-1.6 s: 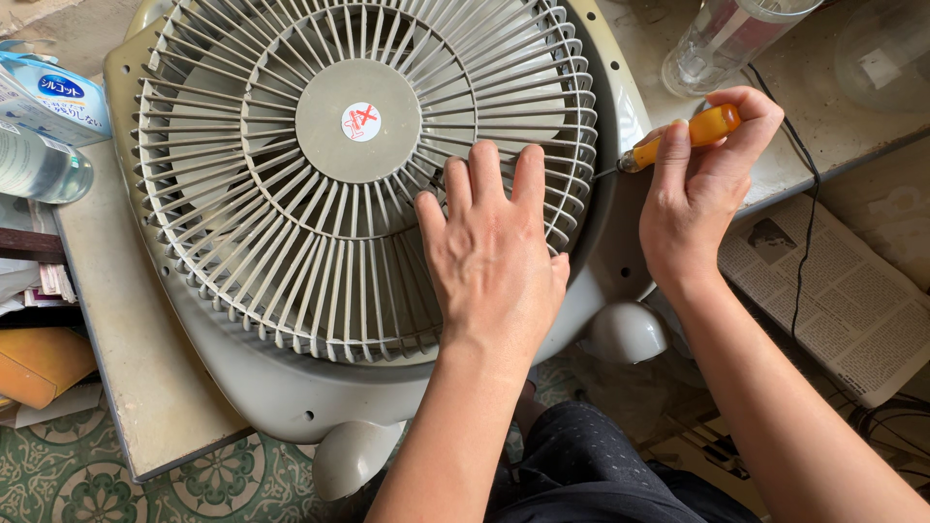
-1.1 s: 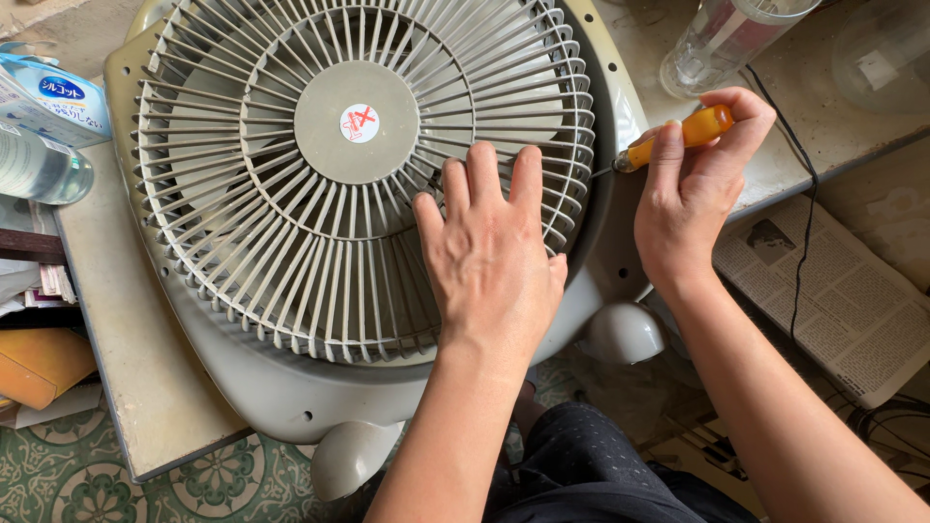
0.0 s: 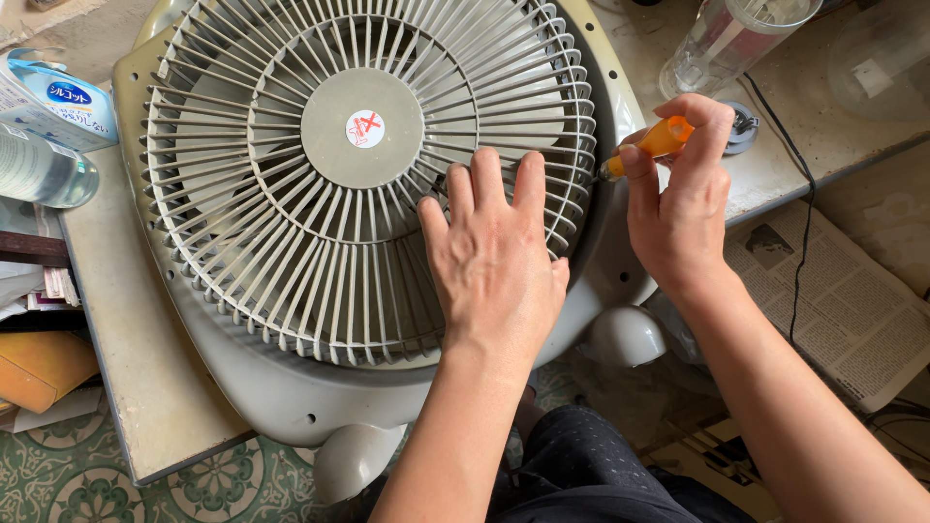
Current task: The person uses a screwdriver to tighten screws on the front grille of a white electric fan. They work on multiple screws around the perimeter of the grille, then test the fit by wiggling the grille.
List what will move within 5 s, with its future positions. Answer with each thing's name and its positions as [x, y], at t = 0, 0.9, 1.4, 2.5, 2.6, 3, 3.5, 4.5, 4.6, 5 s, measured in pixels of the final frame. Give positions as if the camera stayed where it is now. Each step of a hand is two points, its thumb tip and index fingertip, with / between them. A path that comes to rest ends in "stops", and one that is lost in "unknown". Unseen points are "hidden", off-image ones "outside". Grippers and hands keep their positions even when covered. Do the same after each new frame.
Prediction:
orange-handled screwdriver: [645, 148] [631, 148] [621, 153] [623, 156] [621, 156] [628, 151] [628, 158] [624, 163] stops
right hand: [635, 143]/[670, 118] [661, 125]/[651, 98] [627, 136]/[629, 118] [622, 110]/[668, 135] [619, 109]/[663, 130] [600, 129]/[640, 112] [636, 142]/[661, 122] [600, 133]/[684, 163] [609, 125]/[680, 161] [598, 129]/[626, 124]

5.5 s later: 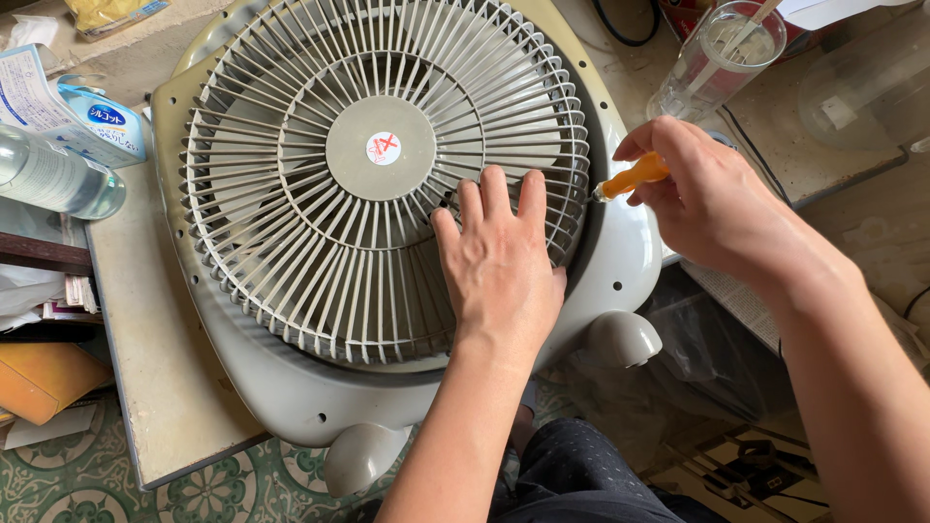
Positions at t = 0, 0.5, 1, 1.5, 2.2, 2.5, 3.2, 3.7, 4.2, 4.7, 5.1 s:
right hand: [643, 178]/[630, 153] [633, 177]/[628, 149] [605, 179]/[642, 162] [607, 155]/[667, 175] [606, 160]/[627, 153] [642, 185]/[641, 147] [610, 178]/[656, 149] [599, 164]/[654, 152] [598, 159]/[656, 177] [605, 154]/[620, 161] [627, 184]/[625, 146]

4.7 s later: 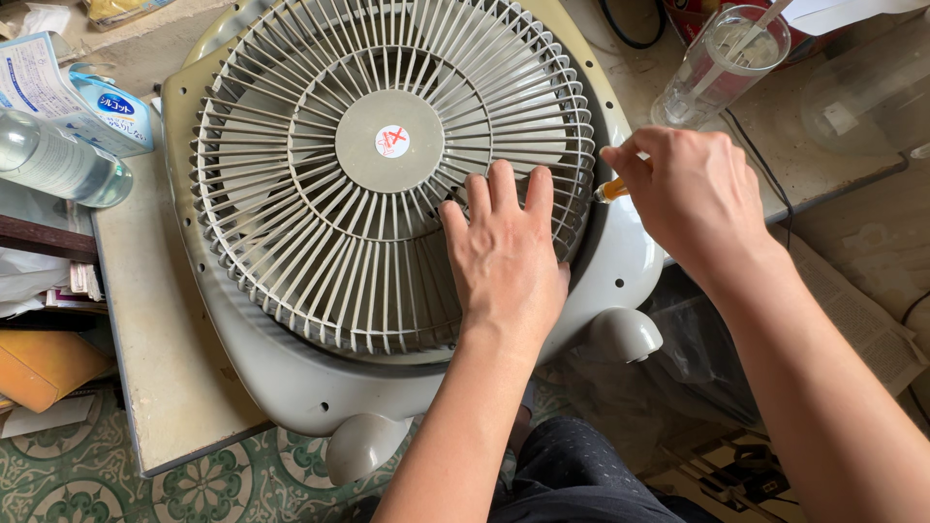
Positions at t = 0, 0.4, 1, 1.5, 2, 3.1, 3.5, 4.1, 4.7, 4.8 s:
right hand: [612, 155]/[626, 164] [632, 186]/[631, 148] [630, 186]/[630, 160] [607, 174]/[656, 164] [611, 162]/[654, 175] [624, 197]/[622, 168] [622, 189]/[629, 161] [605, 179]/[639, 166] [598, 176]/[645, 173] [596, 176]/[640, 168]

